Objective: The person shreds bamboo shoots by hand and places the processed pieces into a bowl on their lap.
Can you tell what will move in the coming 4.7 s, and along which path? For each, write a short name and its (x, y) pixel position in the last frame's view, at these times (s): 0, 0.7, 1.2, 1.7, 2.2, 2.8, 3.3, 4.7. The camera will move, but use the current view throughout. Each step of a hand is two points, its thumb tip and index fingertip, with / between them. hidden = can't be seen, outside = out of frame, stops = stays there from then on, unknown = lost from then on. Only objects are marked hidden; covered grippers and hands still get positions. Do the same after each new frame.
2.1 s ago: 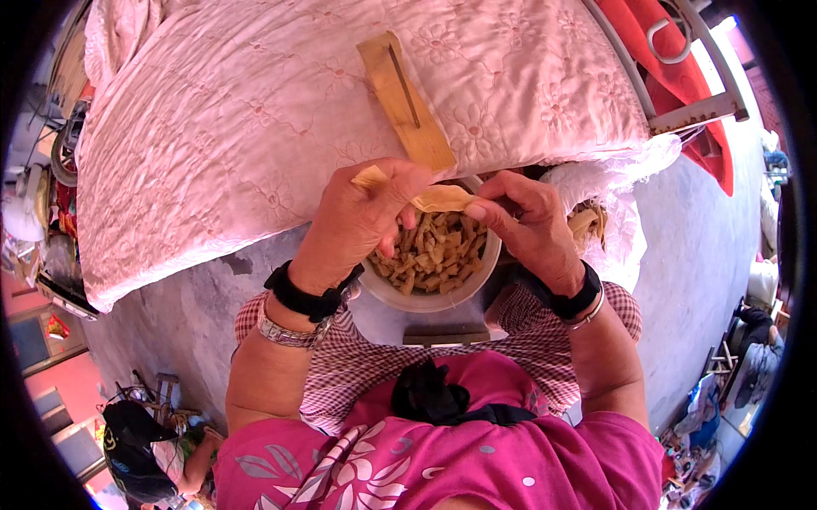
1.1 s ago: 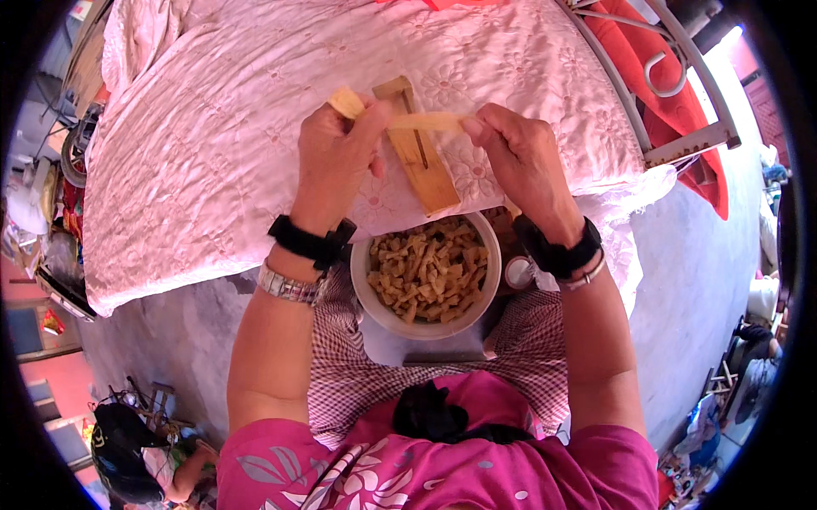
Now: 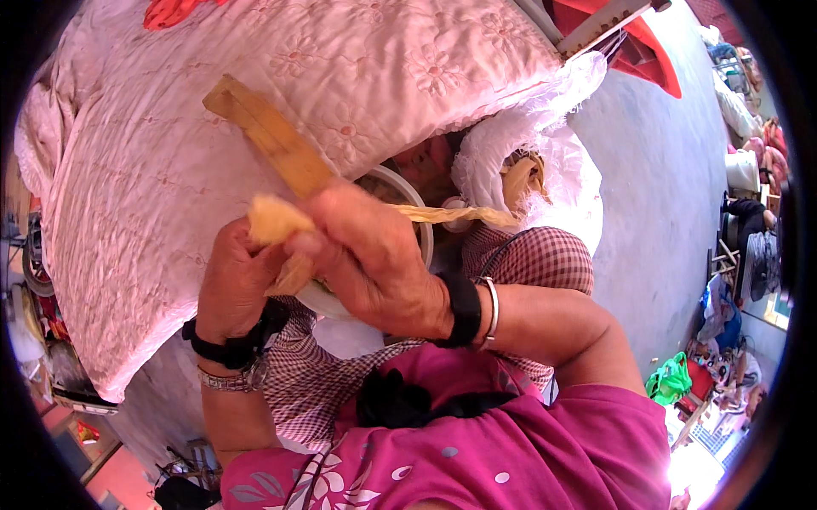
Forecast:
long pale yellow bamboo shoot strip: (402, 213) (273, 242) (291, 229) (315, 263) (310, 202) (316, 229) (276, 206) (294, 325)
left hand: (295, 235)/(304, 225) (249, 220)/(259, 204) (292, 222)/(297, 171) (259, 202)/(340, 211) (203, 195)/(280, 189) (293, 205)/(296, 211) (222, 197)/(230, 200) (284, 286)/(304, 303)
right hand: (297, 243)/(296, 233) (286, 228)/(294, 217) (302, 208)/(301, 200) (344, 190)/(331, 179) (377, 154)/(372, 173) (315, 251)/(322, 226) (323, 209)/(348, 217) (325, 361)/(315, 325)

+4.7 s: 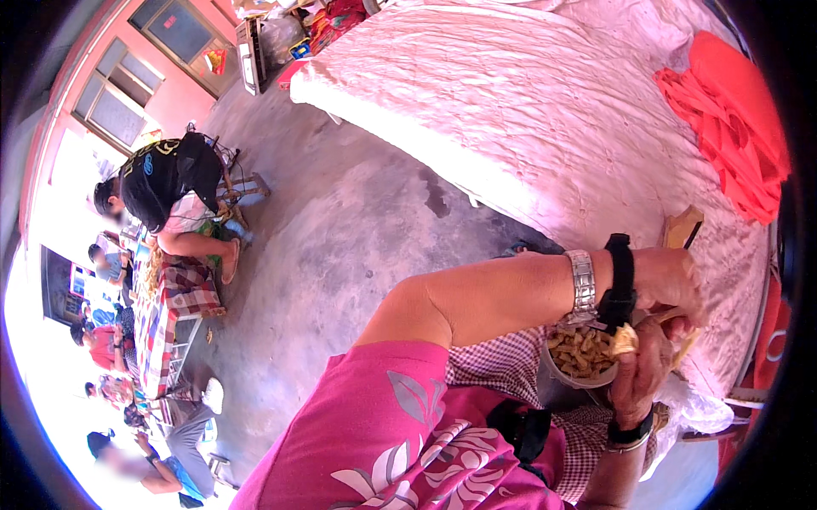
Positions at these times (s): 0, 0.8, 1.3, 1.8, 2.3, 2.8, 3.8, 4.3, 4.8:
long pale yellow bamboo shoot strip: (657, 325) hidden (744, 375) (697, 301) (690, 311) (684, 291) (678, 293) (683, 276) (703, 242)

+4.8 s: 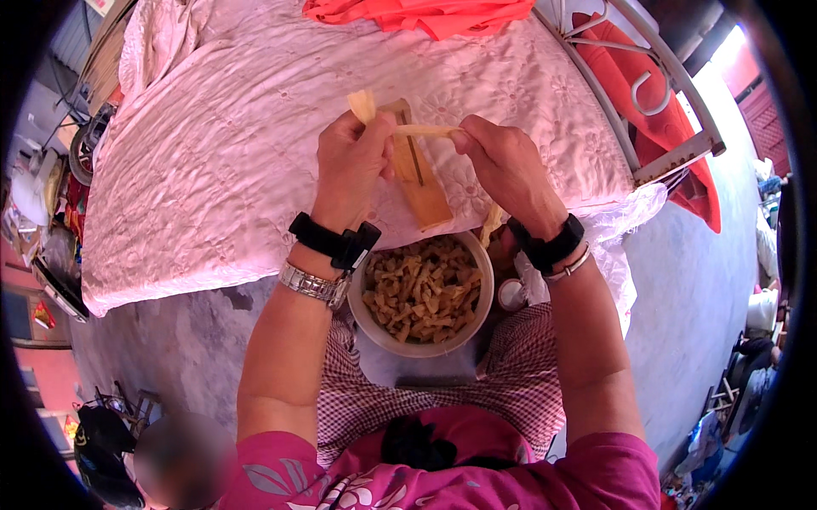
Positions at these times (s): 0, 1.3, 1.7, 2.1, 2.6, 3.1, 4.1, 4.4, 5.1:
long pale yellow bamboo shoot strip: (425, 130) (421, 242) (417, 245) (422, 215) (436, 246) (413, 215) (420, 138) (442, 158) (435, 250)
left hand: (391, 116)/(393, 131) (419, 229)/(423, 225) (416, 216)/(415, 204) (429, 222)/(438, 188) (416, 199)/(455, 199) (397, 183)/(432, 190) (390, 124)/(389, 135) (391, 160)/(381, 182) (446, 217)/(454, 238)
right hand: (461, 142)/(468, 144) (436, 198)/(423, 211) (430, 214)/(429, 226) (445, 203)/(424, 211) (452, 198)/(445, 188) (449, 224)/(443, 229) (461, 143)/(472, 146) (455, 169)/(465, 170) (378, 341)/(381, 329)

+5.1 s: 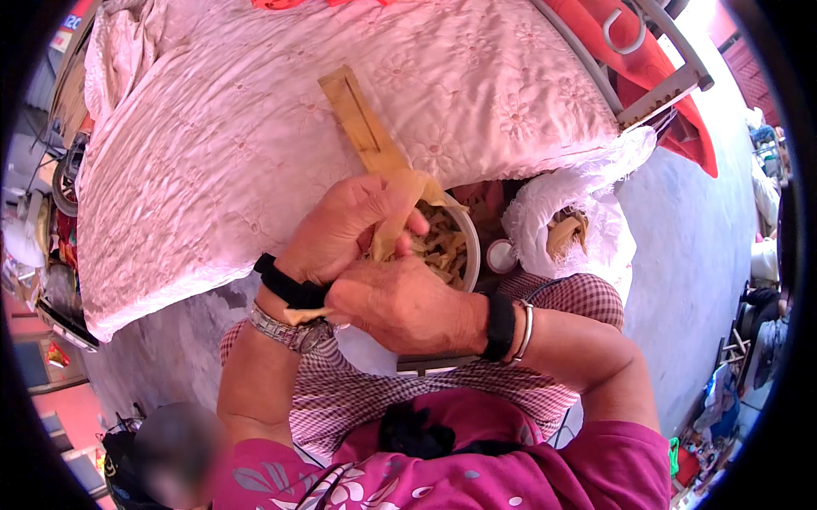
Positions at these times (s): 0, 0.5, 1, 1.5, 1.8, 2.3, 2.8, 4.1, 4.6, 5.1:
long pale yellow bamboo shoot strip: (393, 217) (403, 211) (414, 232) (374, 198) (383, 207) (410, 194) (398, 192) (392, 186) (376, 148) (365, 105)
left hand: (399, 179)/(416, 202) (404, 186)/(417, 191) (391, 177)/(387, 165) (376, 158)/(374, 165) (371, 159)/(384, 167) (393, 192)/(414, 147) (369, 141)/(402, 146) (383, 159)/(382, 168) (334, 131)/(336, 138) (333, 94)/(335, 109)
right hand: (346, 323)/(346, 310) (419, 173)/(410, 187) (400, 167)/(395, 178) (387, 176)/(391, 173) (397, 175)/(375, 196) (425, 151)/(392, 167) (425, 145)/(398, 156) (396, 193)/(394, 195) (427, 158)/(440, 162) (404, 111)/(413, 109)

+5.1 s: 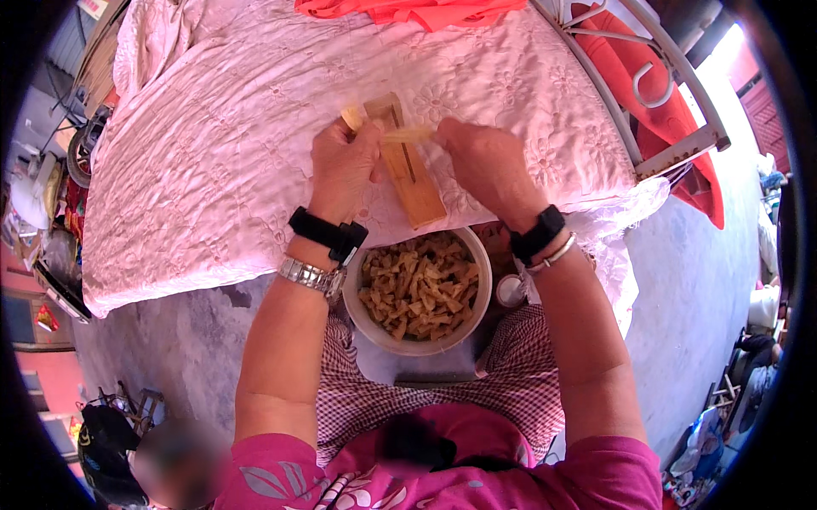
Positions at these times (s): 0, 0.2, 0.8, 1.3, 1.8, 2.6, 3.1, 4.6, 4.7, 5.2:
long pale yellow bamboo shoot strip: (408, 134) (436, 137) (438, 257) (440, 221) (435, 202) (451, 234) (435, 228) (421, 227) (415, 224) (412, 221)
left hand: (380, 119)/(379, 134) (378, 148)/(375, 172) (439, 231)/(453, 252) (418, 185)/(427, 207) (427, 205)/(432, 197) (432, 221)/(456, 200) (446, 201)/(456, 180) (399, 202)/(400, 204) (383, 194)/(383, 198) (364, 186)/(372, 193)
right hand: (445, 145)/(452, 144) (456, 155)/(460, 155) (377, 337)/(380, 332) (455, 220)/(451, 200) (447, 199)/(443, 214) (470, 216)/(447, 217) (460, 203)/(441, 197) (454, 251)/(468, 244) (460, 253)/(475, 245) (473, 252)/(483, 242)

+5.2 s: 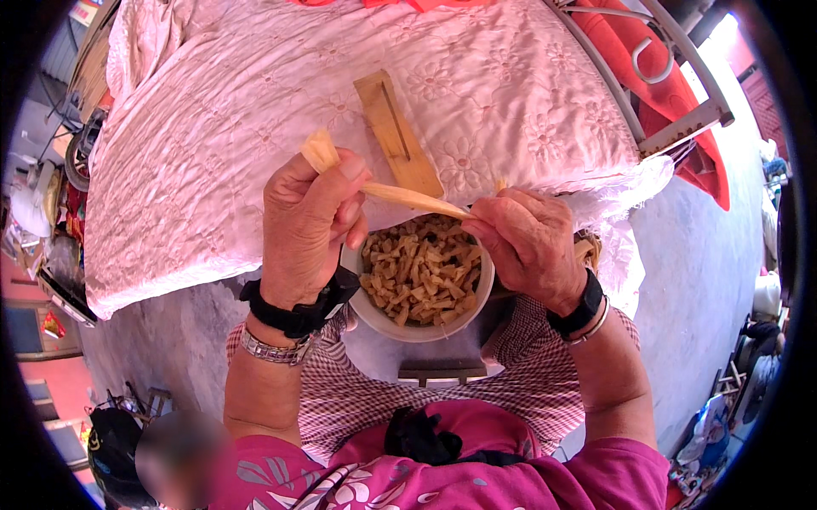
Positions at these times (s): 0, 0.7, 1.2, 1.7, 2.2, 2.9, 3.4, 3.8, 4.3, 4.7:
long pale yellow bamboo shoot strip: (402, 196) (437, 232) (433, 219) (432, 186) (430, 178) (413, 175) (421, 173) (427, 171) (428, 178) (449, 183)
left hand: (349, 161)/(359, 169) (421, 180)/(457, 197) (420, 217)/(458, 215) (412, 183)/(439, 162) (428, 177)/(436, 155) (409, 218)/(405, 186) (413, 176)/(427, 173) (416, 187)/(429, 176) (416, 203)/(427, 164) (436, 193)/(450, 168)
right hand: (470, 230)/(481, 218) (488, 229)/(473, 198) (463, 226)/(448, 172) (446, 199)/(429, 138) (431, 185)/(428, 180) (430, 227)/(443, 213) (430, 199)/(435, 185) (465, 196)/(468, 187) (454, 197)/(457, 190) (470, 190)/(472, 193)

